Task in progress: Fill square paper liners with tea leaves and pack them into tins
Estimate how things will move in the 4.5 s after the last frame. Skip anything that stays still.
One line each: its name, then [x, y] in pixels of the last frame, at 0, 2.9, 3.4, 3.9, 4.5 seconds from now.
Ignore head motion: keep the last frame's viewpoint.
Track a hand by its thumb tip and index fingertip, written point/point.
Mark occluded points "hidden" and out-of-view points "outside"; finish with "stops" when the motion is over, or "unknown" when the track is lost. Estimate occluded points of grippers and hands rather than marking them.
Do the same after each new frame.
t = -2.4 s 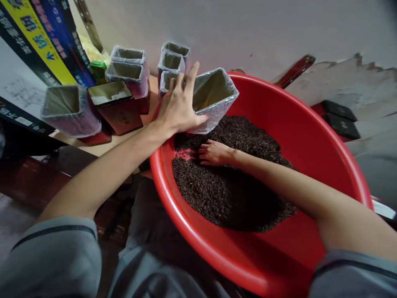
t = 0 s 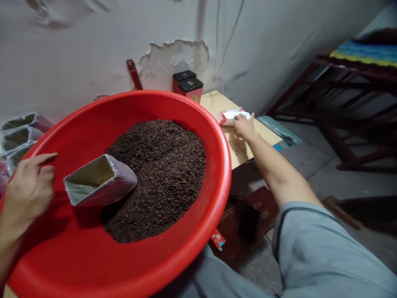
white paper tissue: [236, 114] hidden hidden [265, 255] [227, 243]

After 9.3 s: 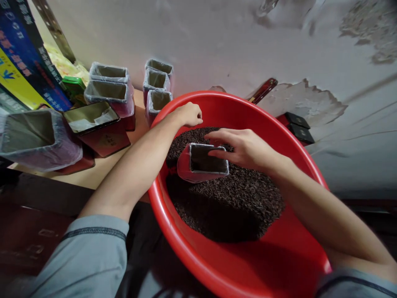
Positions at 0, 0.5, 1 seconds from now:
left hand: [200, 122]/[200, 123] [221, 144]/[212, 144] [222, 147]/[212, 146]
right hand: [213, 148]/[208, 137] [245, 155]/[250, 150] [252, 143]/[247, 142]

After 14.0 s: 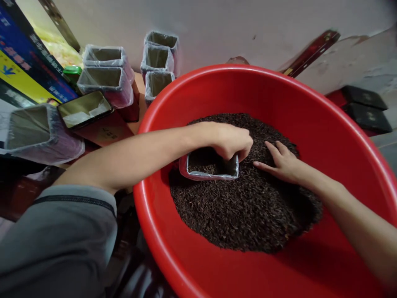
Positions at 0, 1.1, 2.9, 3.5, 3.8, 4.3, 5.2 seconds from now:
handful of dark tea leaves: hidden hidden [250, 135] [226, 138] hidden hidden hidden
left hand: [225, 152]/[235, 161] [205, 143]/[212, 144] [204, 140]/[211, 146] [203, 141]/[210, 145] [201, 142]/[207, 145] [200, 140]/[208, 142] [200, 140]/[208, 141]
right hand: [253, 162]/[267, 143] [253, 152]/[264, 144] [264, 113]/[266, 108] [252, 116]/[231, 114] [285, 113]/[277, 123] [224, 159]/[229, 135] [237, 151]/[235, 143]

